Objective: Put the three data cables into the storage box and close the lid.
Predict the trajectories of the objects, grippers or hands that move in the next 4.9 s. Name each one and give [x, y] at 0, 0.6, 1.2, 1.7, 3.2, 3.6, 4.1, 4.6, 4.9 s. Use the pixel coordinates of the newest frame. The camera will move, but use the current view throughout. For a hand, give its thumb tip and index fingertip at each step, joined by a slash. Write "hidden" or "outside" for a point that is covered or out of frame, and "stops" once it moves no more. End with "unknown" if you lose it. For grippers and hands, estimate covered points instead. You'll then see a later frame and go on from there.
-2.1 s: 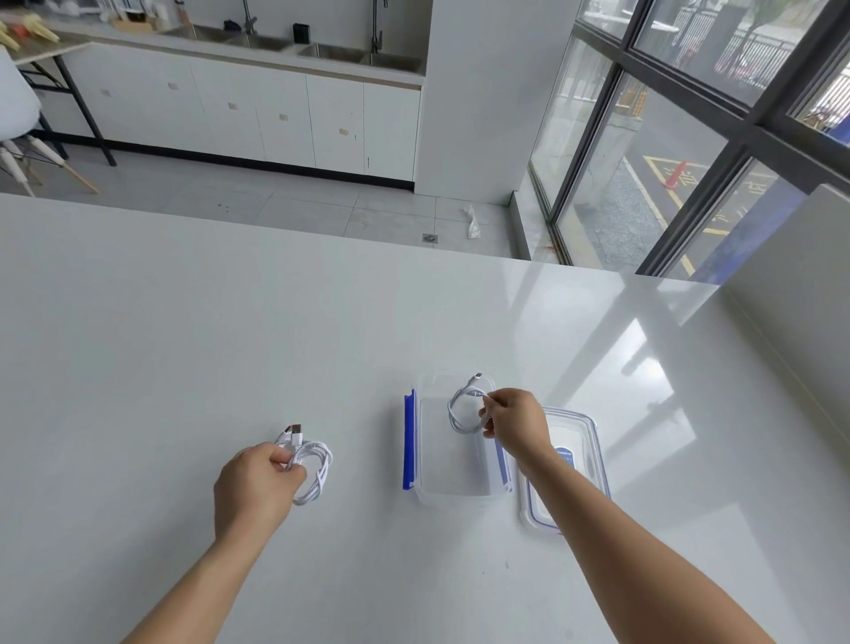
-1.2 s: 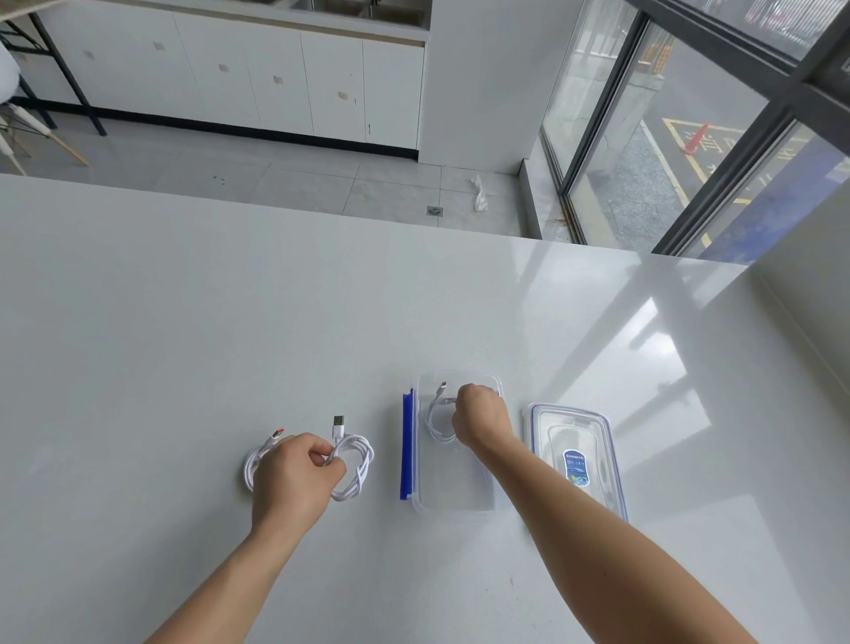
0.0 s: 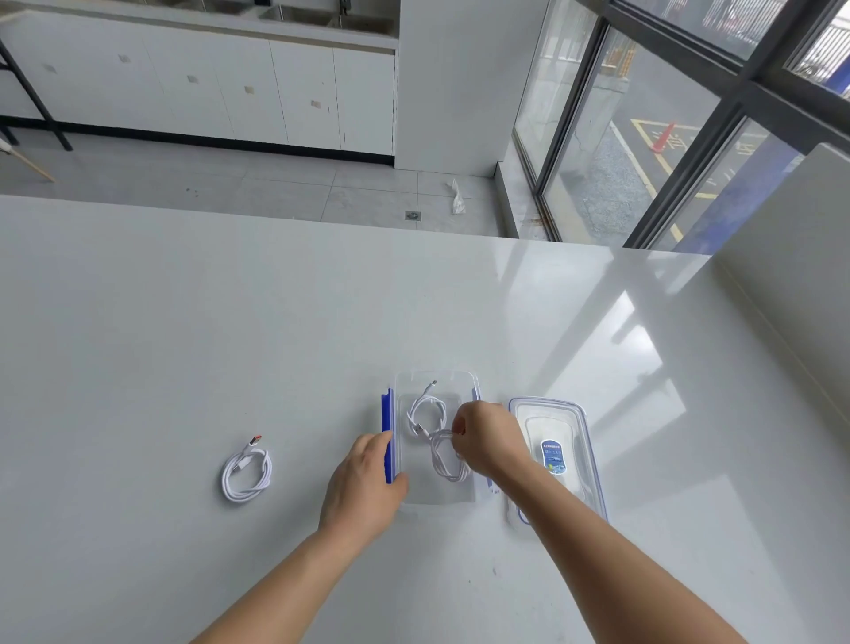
coiled white data cable: [449, 454] [429, 473] stops
coiled white data cable: [247, 473] [247, 473] [247, 473] [241, 476] [431, 464] [442, 474] stops
left hand: [403, 467]/[389, 429] [400, 471]/[391, 430] [216, 537]/[205, 506] [209, 476]/[198, 450] [206, 480]/[194, 452] [205, 480]/[194, 454] [254, 473]/[238, 442] [401, 461]/[382, 421] [395, 458]/[386, 418]
right hand: [469, 437]/[459, 438] [463, 452]/[455, 456] [328, 427]/[329, 433] [252, 453]/[283, 449] [439, 444]/[453, 445] [442, 451]/[456, 453] [479, 456]/[476, 465] [578, 496]/[576, 490] [599, 492]/[612, 509]

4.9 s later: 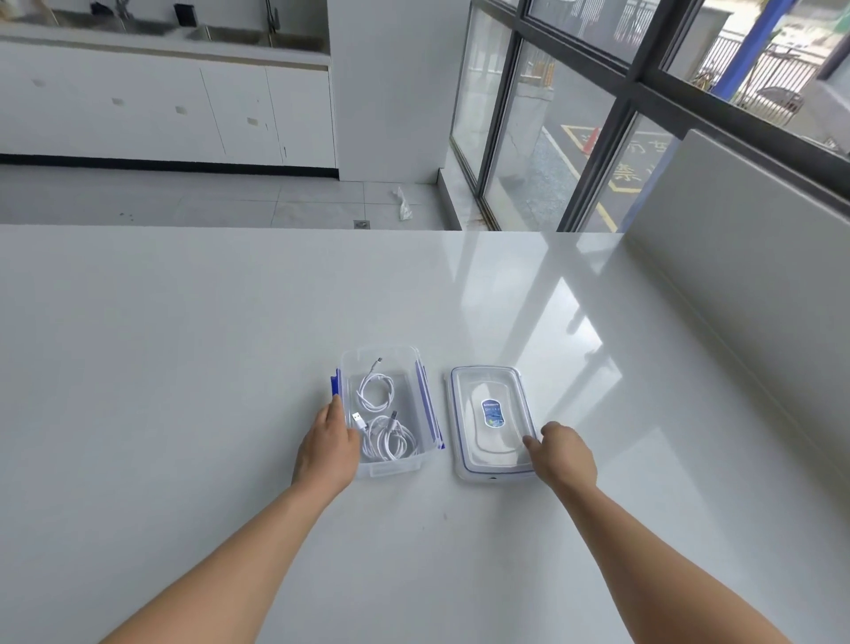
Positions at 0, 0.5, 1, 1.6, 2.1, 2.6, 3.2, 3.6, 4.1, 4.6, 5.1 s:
clear lid with blue label: [493, 417] [492, 415] [489, 412] [503, 382] [402, 394] [386, 395] stops
left hand: [345, 426]/[335, 393] [342, 423]/[336, 388] [341, 420]/[336, 384] [342, 422]/[344, 386] [343, 416]/[357, 398] [342, 406]/[358, 407] [350, 405]/[336, 376] [347, 409]/[345, 381] [353, 405]/[341, 428] [348, 404]/[336, 430] [355, 407]/[344, 419]
right hand: [532, 436]/[544, 448] [546, 442]/[551, 439] [528, 431]/[542, 436] [540, 400]/[550, 401] [443, 407]/[447, 409] [435, 407]/[450, 411] [420, 407]/[432, 380] [421, 407]/[424, 373] [430, 400]/[451, 388] [423, 401]/[447, 395] [424, 406]/[443, 398]

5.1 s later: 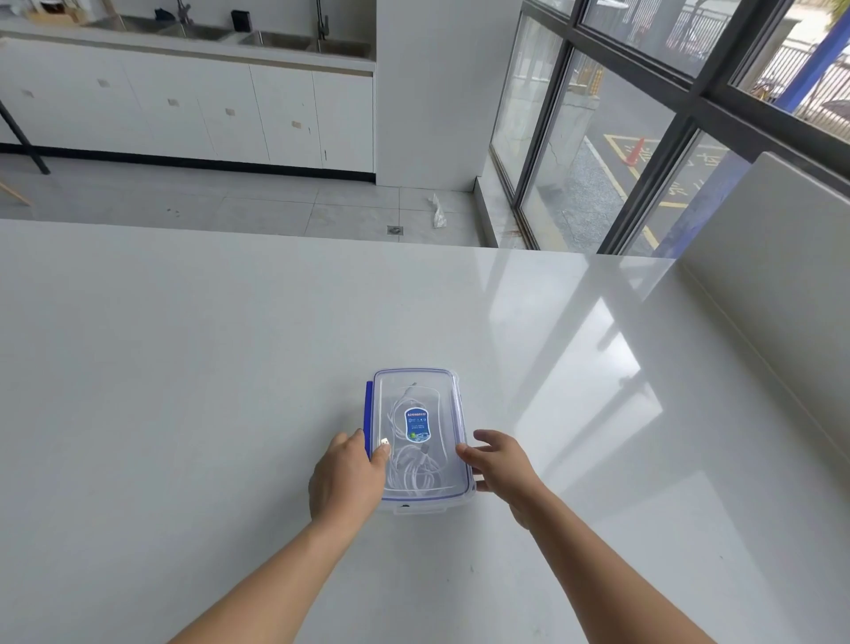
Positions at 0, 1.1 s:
left hand: [382, 441]/[369, 451] [443, 450]/[437, 402]
right hand: [456, 445]/[475, 435] [458, 447]/[467, 450]

